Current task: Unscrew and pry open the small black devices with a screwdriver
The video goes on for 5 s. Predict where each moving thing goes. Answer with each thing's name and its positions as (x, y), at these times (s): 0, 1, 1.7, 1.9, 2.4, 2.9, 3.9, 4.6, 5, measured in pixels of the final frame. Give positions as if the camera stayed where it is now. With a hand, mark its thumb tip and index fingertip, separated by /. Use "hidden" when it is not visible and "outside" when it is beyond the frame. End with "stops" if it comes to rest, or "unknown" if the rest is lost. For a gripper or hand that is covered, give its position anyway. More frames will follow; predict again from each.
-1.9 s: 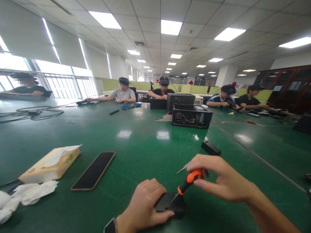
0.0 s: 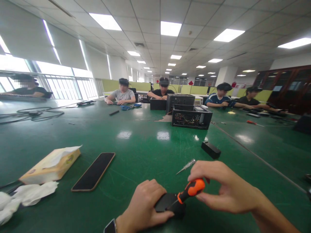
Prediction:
orange and black screwdriver: (185, 195) (191, 195) (191, 192) (191, 191) (193, 193) (211, 177) (194, 171) stops
clear tester screwdriver: (187, 166) (187, 166) (187, 166) (187, 166) (187, 166) (187, 166) (185, 161) (195, 182) (191, 194)
small black device: (169, 205) (169, 205) (169, 205) (169, 205) (169, 205) (168, 204) (168, 198) stops
left hand: (176, 214)/(167, 199) (177, 215)/(167, 199) (177, 215)/(167, 199) (176, 215)/(167, 198) (176, 216)/(167, 199) (176, 215)/(166, 199) (172, 205)/(165, 192) stops
right hand: (199, 195)/(190, 186) (193, 197)/(202, 190) (196, 190)/(189, 188) (194, 189)/(190, 183) (193, 192)/(198, 189) (219, 176)/(214, 175) (195, 163)/(197, 166) (204, 174)/(203, 181) (201, 200)/(201, 201)

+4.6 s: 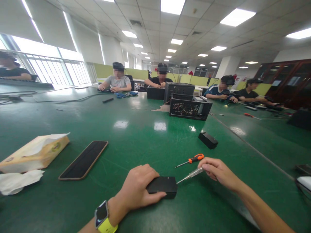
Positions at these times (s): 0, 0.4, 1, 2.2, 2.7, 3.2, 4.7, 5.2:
orange and black screwdriver: (192, 160) (192, 160) (192, 160) (192, 160) (192, 160) (192, 160) (190, 163) (191, 170)
clear tester screwdriver: (192, 174) (188, 185) (198, 177) stops
small black device: (161, 186) (160, 188) (160, 189) (236, 149) stops
small black device: (208, 140) (208, 140) (208, 140) (208, 140) (208, 140) (209, 141) (158, 190) (159, 190)
left hand: (166, 193)/(160, 181) (166, 193)/(160, 181) (165, 195)/(159, 182) (152, 175)/(155, 164) (152, 175)/(157, 167) (153, 175)/(159, 169) (162, 195)/(162, 179) (161, 195)/(162, 179)
right hand: (201, 165)/(199, 171) (196, 189)/(195, 190) (201, 178)/(198, 173) (237, 148)/(242, 152) (234, 147)/(239, 149) (209, 143)/(218, 139) (194, 160)/(194, 162) (195, 167)/(197, 168)

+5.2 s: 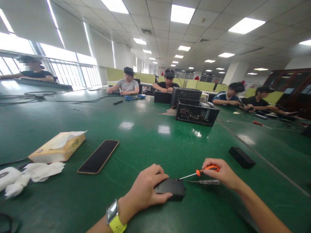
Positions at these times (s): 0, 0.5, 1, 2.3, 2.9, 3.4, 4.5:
orange and black screwdriver: (201, 172) (203, 172) (196, 165) (198, 166) (194, 166) (190, 169) (188, 175)
right hand: (203, 171)/(204, 173) (204, 172)/(206, 174) (198, 162)/(198, 160) (200, 160)/(197, 154) (197, 156)/(199, 158) (192, 160)/(194, 162) (193, 174)/(186, 160)

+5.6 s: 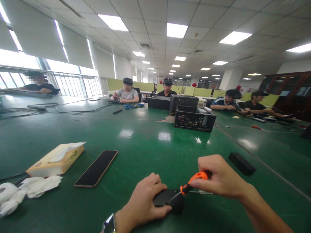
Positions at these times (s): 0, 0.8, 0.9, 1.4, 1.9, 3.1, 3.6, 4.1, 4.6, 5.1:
orange and black screwdriver: (188, 187) (188, 183) (189, 171) (194, 170) stops
clear tester screwdriver: (203, 192) (203, 192) (203, 192) (203, 192) (203, 192) (207, 193) (206, 195) (203, 196) (201, 190) (204, 183)
right hand: (191, 184)/(207, 183) (195, 179)/(196, 173) (198, 168)/(197, 163) (205, 174)/(202, 168) (207, 169)/(204, 167) (209, 197)/(211, 194) (208, 197)/(210, 196) (205, 200)/(207, 200) (201, 194)/(202, 195) (188, 196)/(186, 180)

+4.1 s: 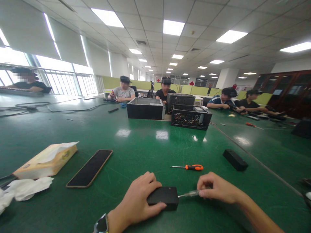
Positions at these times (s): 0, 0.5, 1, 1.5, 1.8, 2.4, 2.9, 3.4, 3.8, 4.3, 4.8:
orange and black screwdriver: (190, 168) (190, 168) (190, 168) (190, 168) (190, 168) (190, 168) (190, 168) (190, 168) (190, 167) (192, 162) (196, 173)
clear tester screwdriver: (193, 194) (192, 187) (191, 179) stops
small black device: (235, 160) (235, 160) (235, 160) (235, 160) (235, 160) (237, 160) (168, 187) (164, 193) stops
small black device: (162, 197) (162, 196) (162, 198) (184, 168) (220, 157) stops
left hand: (164, 205)/(162, 192) (165, 202)/(162, 190) (165, 207)/(164, 192) (160, 192)/(160, 171) (159, 190)/(161, 176) (159, 189)/(161, 177) (165, 201)/(163, 174) (167, 202)/(164, 188) (166, 200)/(164, 188) (167, 199)/(164, 189) (168, 203)/(164, 190)
right hand: (199, 196)/(201, 196) (195, 191)/(196, 192) (182, 193)/(181, 178) (188, 176)/(190, 166) (220, 158)/(227, 159) (239, 161)/(244, 160) (180, 193)/(176, 177) (195, 166)/(194, 161) (196, 169)/(195, 166) (200, 163)/(198, 162) (203, 169)/(200, 168)

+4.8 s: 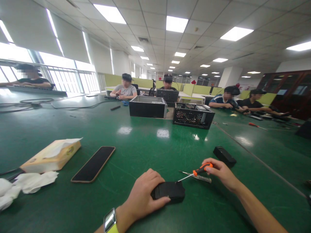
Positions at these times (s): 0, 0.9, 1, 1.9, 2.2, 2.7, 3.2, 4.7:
orange and black screwdriver: (199, 171) (200, 162) (198, 162) (187, 165) (187, 164) (190, 167) (191, 168) (193, 170)
right hand: (206, 168)/(203, 167) (202, 151)/(207, 157) (202, 152)/(206, 156) (192, 162)/(187, 154) (191, 160)/(186, 153) (193, 163)/(189, 154) (192, 164)/(189, 153) (195, 167)/(210, 170)

